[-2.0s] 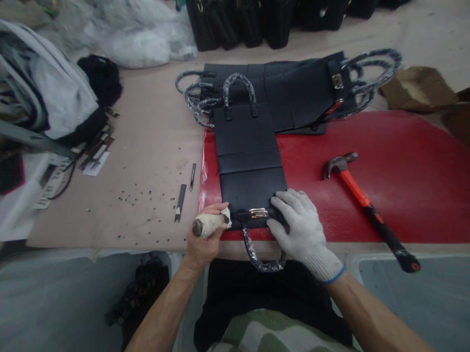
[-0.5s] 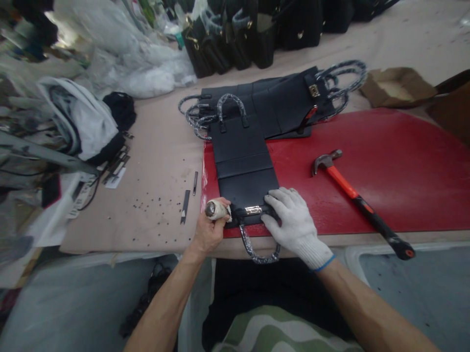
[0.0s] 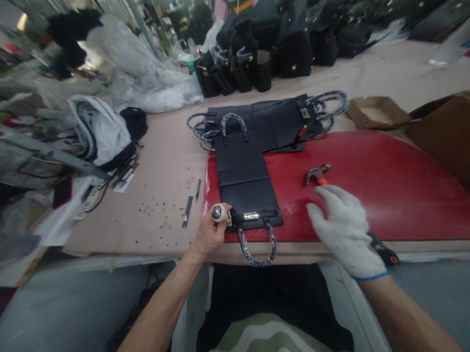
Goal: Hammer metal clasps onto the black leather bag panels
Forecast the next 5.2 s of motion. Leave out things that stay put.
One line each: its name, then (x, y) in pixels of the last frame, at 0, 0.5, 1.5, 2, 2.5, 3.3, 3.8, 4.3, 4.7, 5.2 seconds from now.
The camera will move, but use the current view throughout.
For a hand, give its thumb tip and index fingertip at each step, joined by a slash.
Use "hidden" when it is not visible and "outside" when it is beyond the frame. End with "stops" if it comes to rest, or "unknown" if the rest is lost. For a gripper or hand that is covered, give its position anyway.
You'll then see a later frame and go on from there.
claw hammer with orange and black handle: (328, 189) (354, 212) (303, 209) (327, 209) stops
punch tool wrapped in white tape: (220, 214) (225, 212) (226, 212) (223, 215) (201, 209) (172, 201) (174, 201) (169, 204) (224, 204) (253, 215)
right hand: (311, 204)/(316, 190) (348, 210)/(344, 208) (300, 218)/(308, 226) (289, 215)/(289, 200) (277, 219)/(272, 204) (276, 218)/(271, 205) (278, 221)/(272, 206) (276, 224)/(273, 203) stops

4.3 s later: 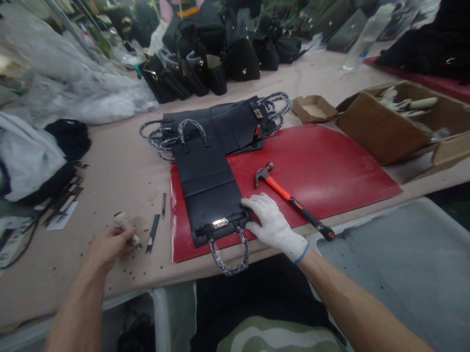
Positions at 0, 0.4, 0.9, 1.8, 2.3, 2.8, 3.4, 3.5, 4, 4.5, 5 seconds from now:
punch tool wrapped in white tape: (127, 228) (189, 214) (222, 219) (226, 221) (224, 222) (227, 218) (229, 212) (231, 210) (226, 216) (228, 212) (229, 222)
left hand: (139, 226)/(131, 233) (201, 213)/(196, 211) (236, 217)/(228, 211) (237, 217)/(233, 212) (235, 218)/(231, 214) (235, 217)/(234, 211) (236, 215)/(238, 206) (237, 215)/(239, 207) (235, 218)/(234, 211) (235, 217)/(236, 207) (237, 221)/(236, 214)
right hand: (248, 221)/(241, 202) (247, 222)/(241, 202) (248, 223)/(241, 204) (248, 222)/(242, 204) (248, 220)/(248, 198) (247, 221)/(247, 199) (288, 204)/(293, 191) (292, 204)/(295, 196) (294, 201)/(294, 197) stops

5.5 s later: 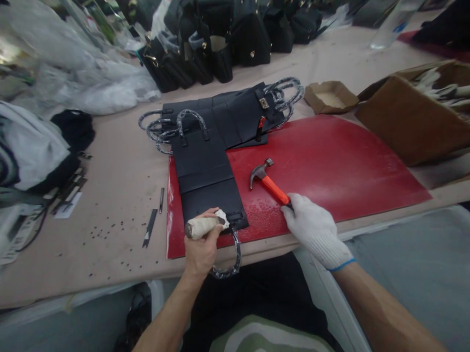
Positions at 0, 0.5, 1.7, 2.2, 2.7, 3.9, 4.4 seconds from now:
claw hammer with orange and black handle: (286, 201) (287, 203) (286, 202) (286, 202) (290, 199) (307, 219) (300, 196)
punch tool wrapped in white tape: (206, 226) (212, 206) (232, 207) (234, 201) (231, 210) (223, 218) (221, 223)
left hand: (221, 222)/(216, 218) (219, 218)/(214, 213) (230, 220)/(228, 214) (232, 217)/(232, 210) (234, 217)/(237, 207) (236, 216)/(237, 215) (235, 217)/(235, 215)
right hand: (286, 206)/(290, 204) (285, 206)/(289, 204) (285, 207)/(290, 206) (285, 206)/(290, 206) (288, 204)/(287, 198) (303, 234)/(304, 239) (298, 203)/(299, 192)

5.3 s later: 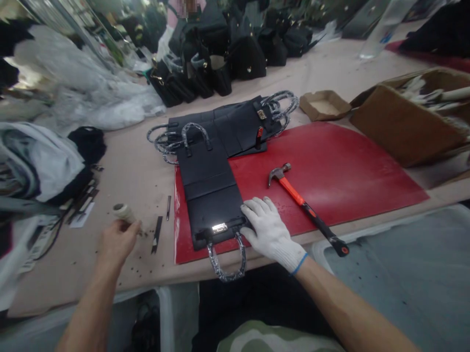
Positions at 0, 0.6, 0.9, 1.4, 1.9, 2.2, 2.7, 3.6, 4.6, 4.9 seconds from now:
punch tool wrapped in white tape: (164, 228) (125, 234) stops
flat dark metal punch: (157, 234) (157, 226) (150, 230) (151, 230) (162, 220) (164, 230) stops
right hand: (244, 227)/(240, 209) (244, 224)/(240, 207) (244, 225)/(240, 208) (244, 224)/(240, 207) (244, 224)/(238, 212) (234, 225)/(234, 220) (226, 233)/(230, 225) (242, 230)/(239, 237) (236, 240)/(225, 222) (236, 237)/(227, 221)

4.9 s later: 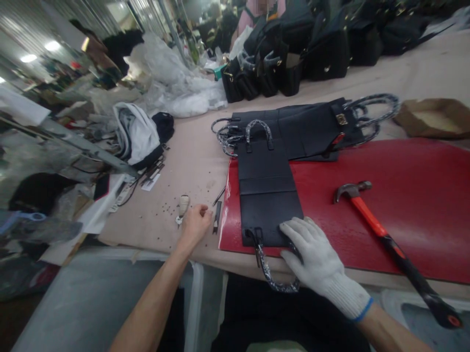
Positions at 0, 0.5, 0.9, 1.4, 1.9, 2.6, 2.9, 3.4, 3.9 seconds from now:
claw hammer with orange and black handle: (382, 235) (382, 235) (382, 235) (382, 235) (382, 235) (382, 235) (381, 233) (390, 234) (395, 254)
flat dark metal punch: (217, 217) (219, 213) (216, 209) (258, 220) (262, 226) (272, 227) (274, 232) (275, 236) (273, 233)
left hand: (210, 210)/(209, 208) (217, 219)/(213, 223) (220, 214)/(213, 213) (260, 225)/(255, 219) (261, 230)/(259, 225) (265, 230)/(270, 227) (267, 233)/(272, 229) stops
right hand: (287, 248)/(281, 227) (287, 250)/(280, 229) (287, 252)/(280, 230) (286, 251)/(280, 231) (286, 251)/(280, 231) (325, 237)/(322, 220) (372, 240)/(383, 226) (384, 234)/(372, 230) (382, 272)/(364, 271)

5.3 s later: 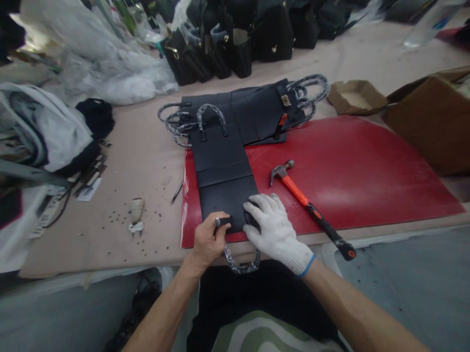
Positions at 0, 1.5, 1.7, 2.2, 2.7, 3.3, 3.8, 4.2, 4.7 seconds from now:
claw hammer with orange and black handle: (305, 203) (305, 203) (305, 203) (307, 204) (340, 212) (300, 253) (310, 210) stops
flat dark metal punch: (223, 221) (224, 218) (228, 218) (229, 213) (234, 210) (234, 214) (235, 211) (192, 198) (165, 203)
left hand: (226, 222)/(229, 219) (228, 219)/(232, 216) (230, 218)/(234, 215) (232, 217)/(236, 215) (233, 217)/(236, 216) (233, 218)/(237, 218) (234, 218)/(238, 215) (199, 200)/(201, 200) (167, 206)/(166, 209)
right hand: (247, 225)/(243, 207) (247, 225)/(244, 206) (246, 226)/(244, 207) (307, 211)/(311, 204) (319, 219)/(303, 222) (298, 240)/(303, 247) (270, 217)/(268, 202) (248, 224)/(244, 206) (249, 222)/(245, 204)

